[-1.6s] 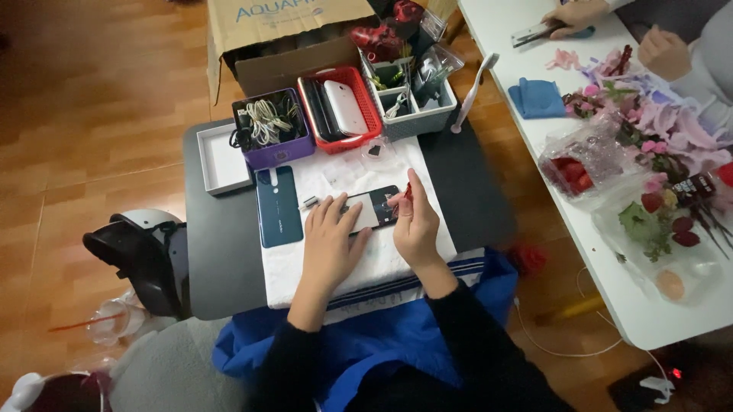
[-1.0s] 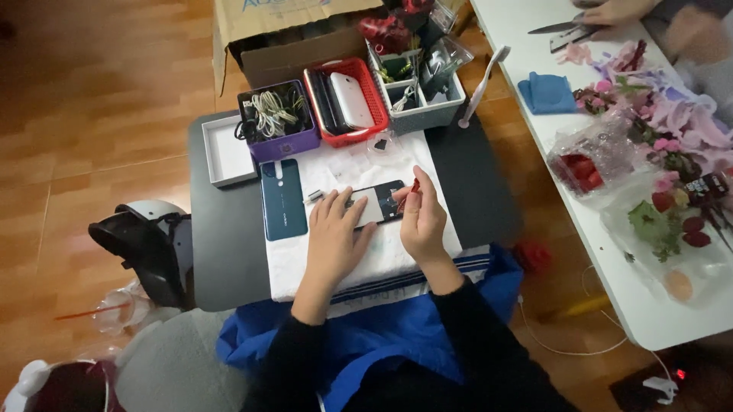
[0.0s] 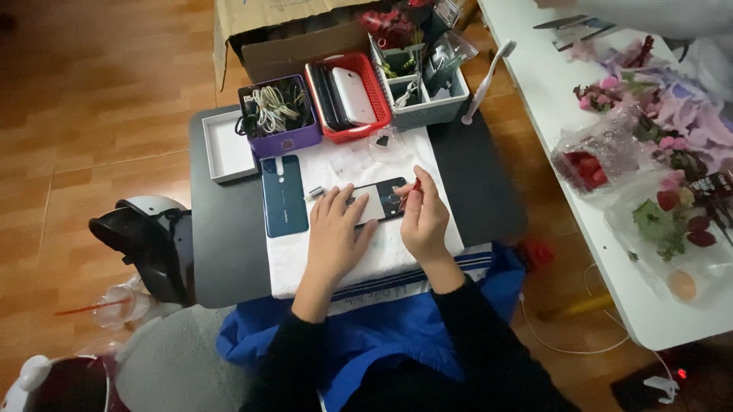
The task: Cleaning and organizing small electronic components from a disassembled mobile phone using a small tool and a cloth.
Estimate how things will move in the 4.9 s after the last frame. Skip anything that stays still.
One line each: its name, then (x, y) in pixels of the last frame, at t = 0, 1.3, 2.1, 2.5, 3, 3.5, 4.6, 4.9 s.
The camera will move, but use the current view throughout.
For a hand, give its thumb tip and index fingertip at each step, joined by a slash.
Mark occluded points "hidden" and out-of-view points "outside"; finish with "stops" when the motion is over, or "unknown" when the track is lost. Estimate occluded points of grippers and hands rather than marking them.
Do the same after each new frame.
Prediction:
red precision screwdriver: (413, 189) (414, 188) (442, 185) (439, 185) (440, 201) (427, 203) (381, 184) (354, 168)
small silver magnet: (316, 192) (316, 192) (365, 206) (390, 212) (371, 202) (363, 199) (328, 196) (323, 197)
left hand: (373, 222)/(366, 198) (374, 223)/(366, 198) (313, 205)/(313, 191) (388, 214)/(388, 207) (372, 205)/(373, 198) (364, 202)/(362, 195) (328, 199)/(328, 194) (325, 199)/(320, 194)
right hand: (413, 193)/(415, 171) (410, 191)/(415, 169) (457, 180)/(466, 160) (459, 178)/(465, 160) (447, 174)/(449, 163) (410, 211)/(410, 198) (363, 182)/(364, 181) (346, 168)/(346, 167)

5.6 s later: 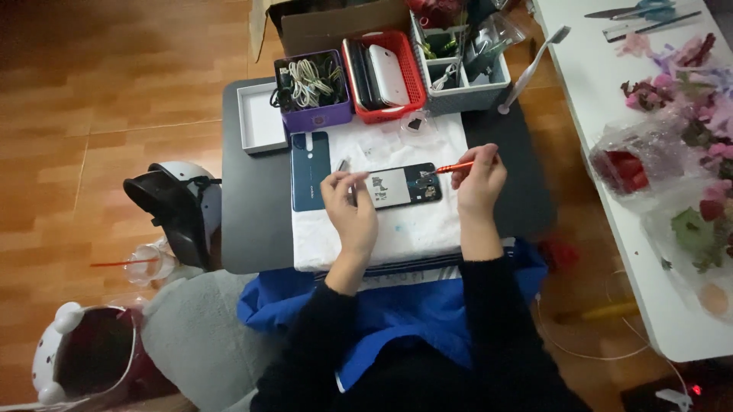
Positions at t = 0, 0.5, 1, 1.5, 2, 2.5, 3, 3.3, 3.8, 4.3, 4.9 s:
red precision screwdriver: (459, 167) (445, 177) (440, 182) (424, 171) (421, 177) (419, 183) (416, 189) (417, 187) (417, 185) (418, 182) (422, 176)
left hand: (360, 182)/(369, 176) (420, 207)/(408, 188) (417, 210)/(407, 193) (416, 208)/(407, 191) (415, 211)/(407, 193) (414, 206)/(404, 195) (419, 212)/(408, 194) (415, 213)/(407, 194) (418, 210)/(407, 195) (418, 211)/(408, 195) (386, 197)/(386, 173)
right hand: (495, 144)/(461, 162) (463, 153)/(442, 175) (455, 156)/(440, 178) (409, 176)/(411, 155) (407, 183)/(398, 166) (411, 186)/(404, 169) (421, 178)/(415, 163) (405, 184)/(412, 167) (411, 172)/(407, 158) (423, 171)/(415, 153) (413, 174)/(416, 154)

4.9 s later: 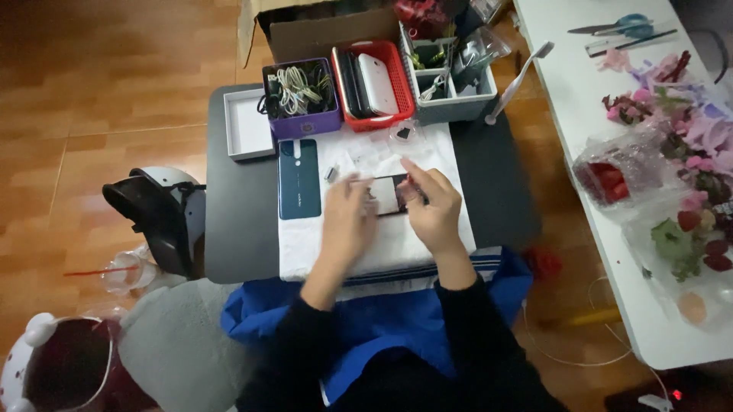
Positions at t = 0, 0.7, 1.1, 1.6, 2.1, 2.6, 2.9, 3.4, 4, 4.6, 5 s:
red precision screwdriver: (409, 185) (417, 179) (442, 179) (451, 178) (439, 193) (415, 204) (402, 183) (370, 156) (467, 190) (465, 177) (467, 161)
small silver magnet: (331, 174) hidden hidden hidden (389, 195) (387, 198) (357, 182) (339, 178) hidden hidden hidden
left hand: (373, 205)/(373, 181) (333, 186)/(346, 173) (342, 186)/(356, 175) (397, 209)/(411, 200) (388, 205)/(386, 178) (387, 206)/(385, 183) (363, 190)/(356, 175) (342, 184)/(337, 176) (324, 182)/(329, 179) (375, 221)/(364, 178) (372, 222)/(364, 175)
right hand: (400, 183)/(403, 164) (402, 186)/(417, 152) (443, 179)/(467, 151) (456, 177)/(476, 156) (419, 197)/(416, 185) (394, 203)/(395, 199) (385, 183)/(390, 182) (363, 156)/(371, 162) (500, 159)/(470, 166) (509, 165)/(470, 163) (495, 159)/(469, 155)

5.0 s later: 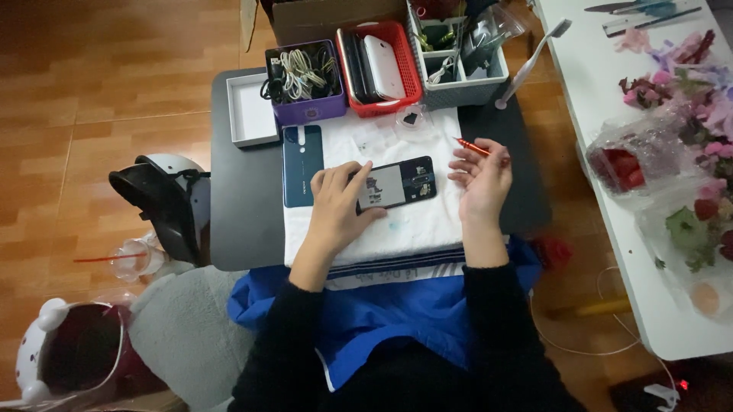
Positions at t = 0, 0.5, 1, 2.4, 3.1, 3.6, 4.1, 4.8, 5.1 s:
red precision screwdriver: (476, 149) (462, 170) (459, 161) (467, 166) (438, 172) (432, 169) (394, 155) (413, 154) (416, 154)
opened phone with exposed battery: (392, 184) (396, 189) (421, 225) (374, 205) stops
left hand: (379, 212)/(370, 164) (379, 202)/(376, 173) (407, 224)/(409, 216) (409, 224)/(398, 188) stops
right hand: (506, 147)/(478, 143) (431, 166)/(445, 165) (422, 170)/(445, 176) (468, 157)/(451, 150) (456, 155)/(438, 170) (436, 156)/(432, 168) (393, 158)/(398, 127) (404, 155)/(410, 133) (406, 153)/(413, 134)

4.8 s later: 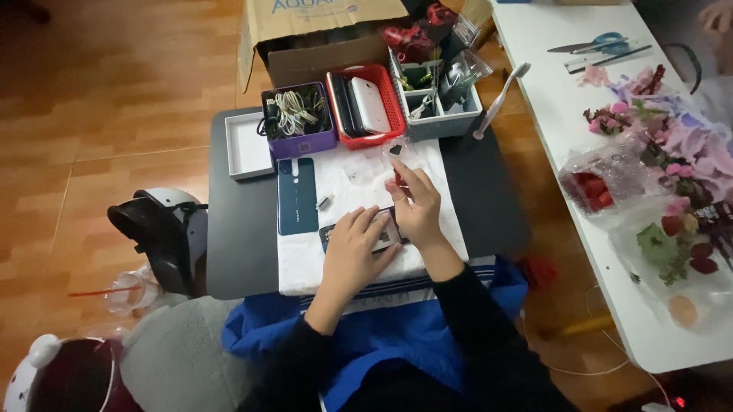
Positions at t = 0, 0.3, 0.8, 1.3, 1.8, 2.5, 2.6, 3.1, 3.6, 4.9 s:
right hand: (390, 183)/(395, 162) (392, 181)/(397, 163) (395, 180)/(398, 161) (399, 179)/(404, 160) (408, 178)/(406, 160) (389, 183)/(399, 163) (394, 182)/(399, 164) (398, 181)/(402, 163) (396, 182)/(400, 163) (406, 178)/(401, 159)

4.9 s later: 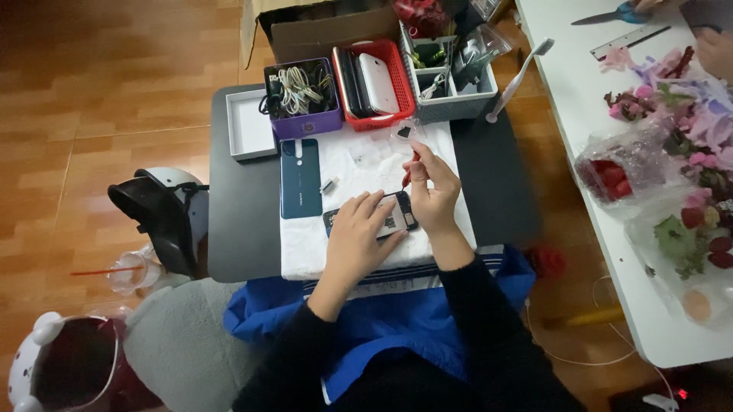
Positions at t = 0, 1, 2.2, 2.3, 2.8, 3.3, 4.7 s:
red precision screwdriver: (410, 171) (413, 169) (428, 162) (435, 163) (439, 163) (449, 166) (429, 165)
small silver magnet: (329, 187) (329, 187) (342, 188) (359, 189) (403, 193) (402, 191) (390, 181)
left hand: (403, 235)/(394, 201) (402, 235)/(395, 202) (337, 197)/(337, 188) (353, 200)/(355, 191) (398, 196)/(401, 188) (398, 194)/(400, 187) (385, 179)/(387, 177)
right hand: (416, 162)/(411, 141) (418, 163)/(419, 141) (435, 158)/(445, 133) (445, 158)/(456, 132) (451, 159)/(463, 133) (461, 157)/(474, 135) (412, 167)/(407, 162)

